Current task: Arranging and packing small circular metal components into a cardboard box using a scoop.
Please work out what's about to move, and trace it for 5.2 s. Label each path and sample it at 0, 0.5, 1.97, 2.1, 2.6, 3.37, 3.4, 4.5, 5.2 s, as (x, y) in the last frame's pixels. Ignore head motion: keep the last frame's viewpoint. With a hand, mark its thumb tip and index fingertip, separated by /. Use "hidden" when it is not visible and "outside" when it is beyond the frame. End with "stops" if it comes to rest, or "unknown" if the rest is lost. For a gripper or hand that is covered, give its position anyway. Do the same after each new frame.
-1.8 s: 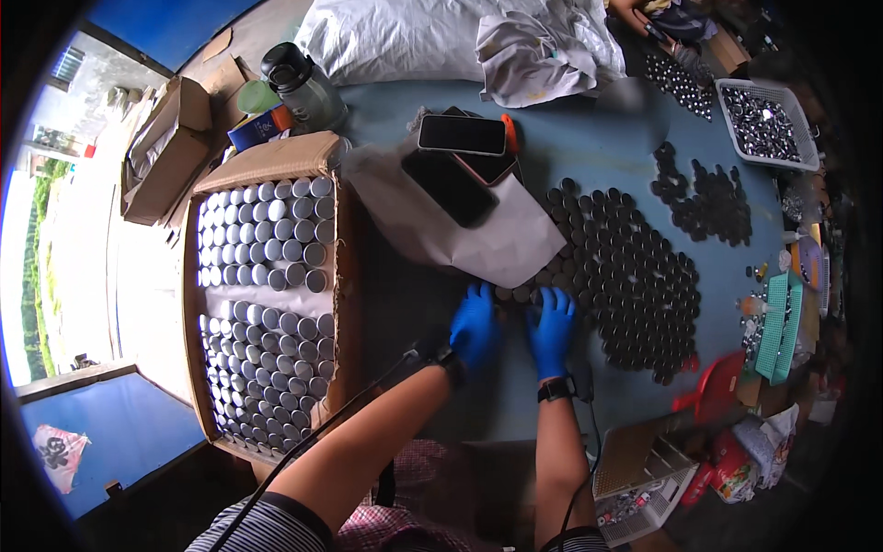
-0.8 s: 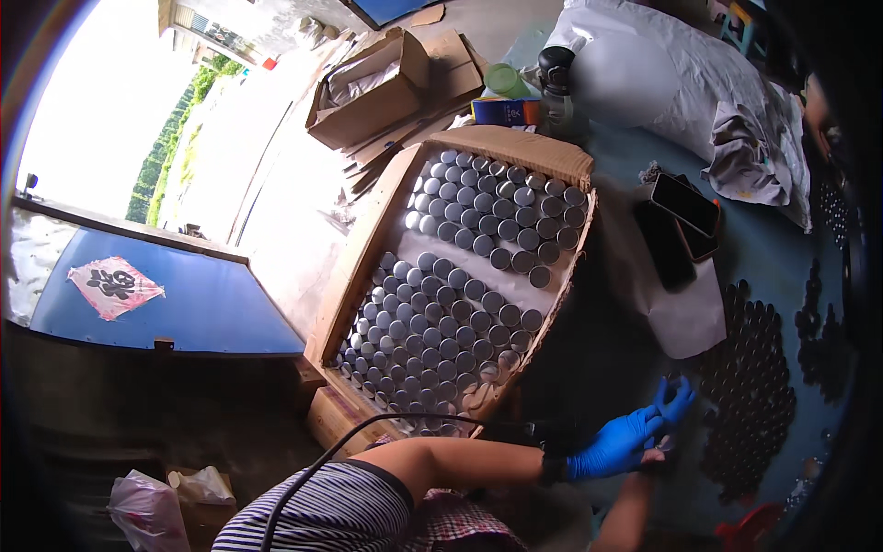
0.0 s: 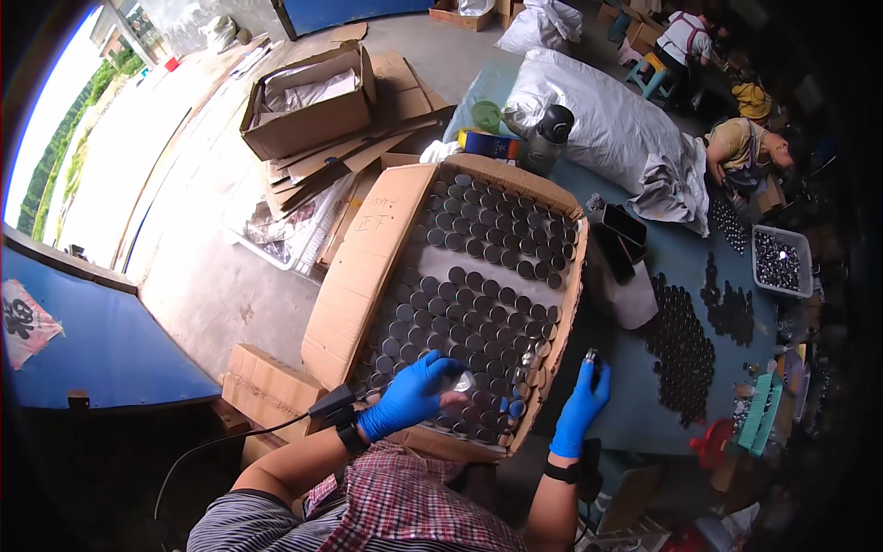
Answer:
bunch of round metal caps: (458, 389) (413, 365) (416, 274) (416, 269) (410, 264) (411, 264) (410, 264) (409, 263) hidden
bunch of round metal caps: (592, 360) (494, 306) (447, 258) (443, 255) (429, 251) (429, 250) (429, 250) (429, 252) (458, 260)
left hand: (466, 403)/(462, 369) (417, 377)/(411, 348) (409, 292)/(425, 268) (416, 286)/(427, 262) (422, 291)/(429, 271) (418, 289)/(427, 274) (417, 289)/(425, 273) (414, 288)/(421, 264) (433, 296)/(450, 265)
right hand: (587, 364)/(591, 356) (487, 312)/(500, 304) (442, 270)/(456, 254) (437, 263)/(448, 245) (428, 265)/(433, 242) (430, 260)/(429, 242) (429, 260)/(428, 241) (427, 261)/(431, 247) (467, 268)/(465, 261)

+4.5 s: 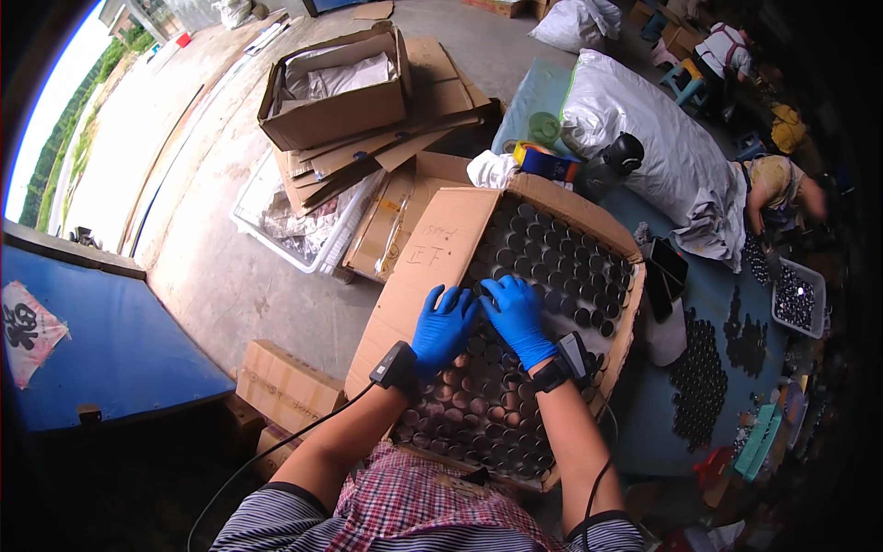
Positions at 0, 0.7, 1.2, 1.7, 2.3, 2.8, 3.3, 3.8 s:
bunch of round metal caps: (484, 288) (514, 298) (514, 300) (499, 289) (504, 298) stops
left hand: (466, 326)/(475, 302) (486, 338)/(509, 308) (482, 336)/(505, 310) (487, 333)/(501, 308) (477, 328)/(488, 309) (476, 324)/(488, 302) (481, 331)/(494, 312) (479, 325)/(490, 305)
right hand: (482, 299)/(488, 285) (524, 310)/(522, 302) (521, 305)/(518, 296) (506, 290)/(508, 280) (518, 308)/(522, 307) (522, 312)/(528, 308) (516, 325)/(516, 319) (568, 351)/(574, 331)

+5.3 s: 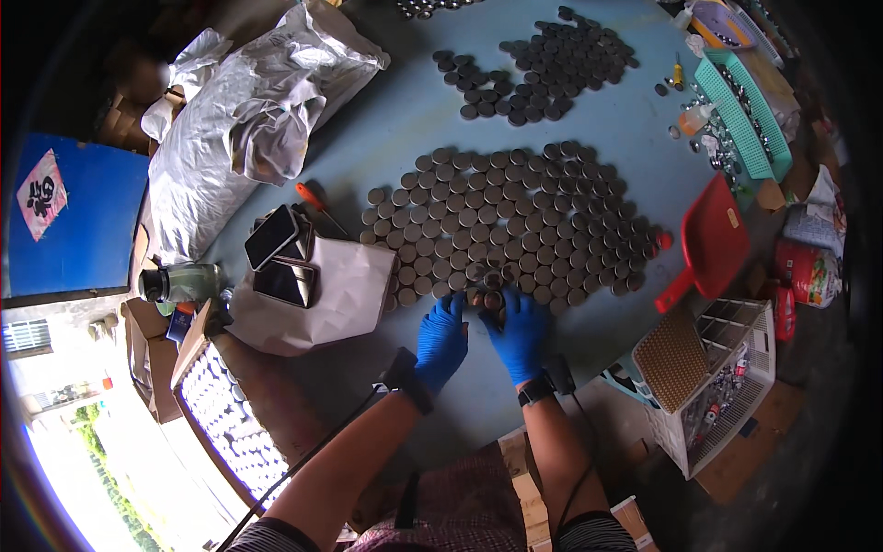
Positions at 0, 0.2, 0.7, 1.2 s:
handful of round metal caps: (491, 301) (489, 315) (489, 323) (496, 325)
handful of round metal caps: (454, 293) (451, 292) (431, 303) (479, 304)
left hand: (463, 328)/(459, 296) (461, 318)/(463, 285) (440, 325)/(444, 301) (480, 312)/(474, 293)
right hand: (484, 313)/(505, 301) (485, 320)/(503, 307) (484, 330)/(500, 310) (488, 334)/(500, 313)

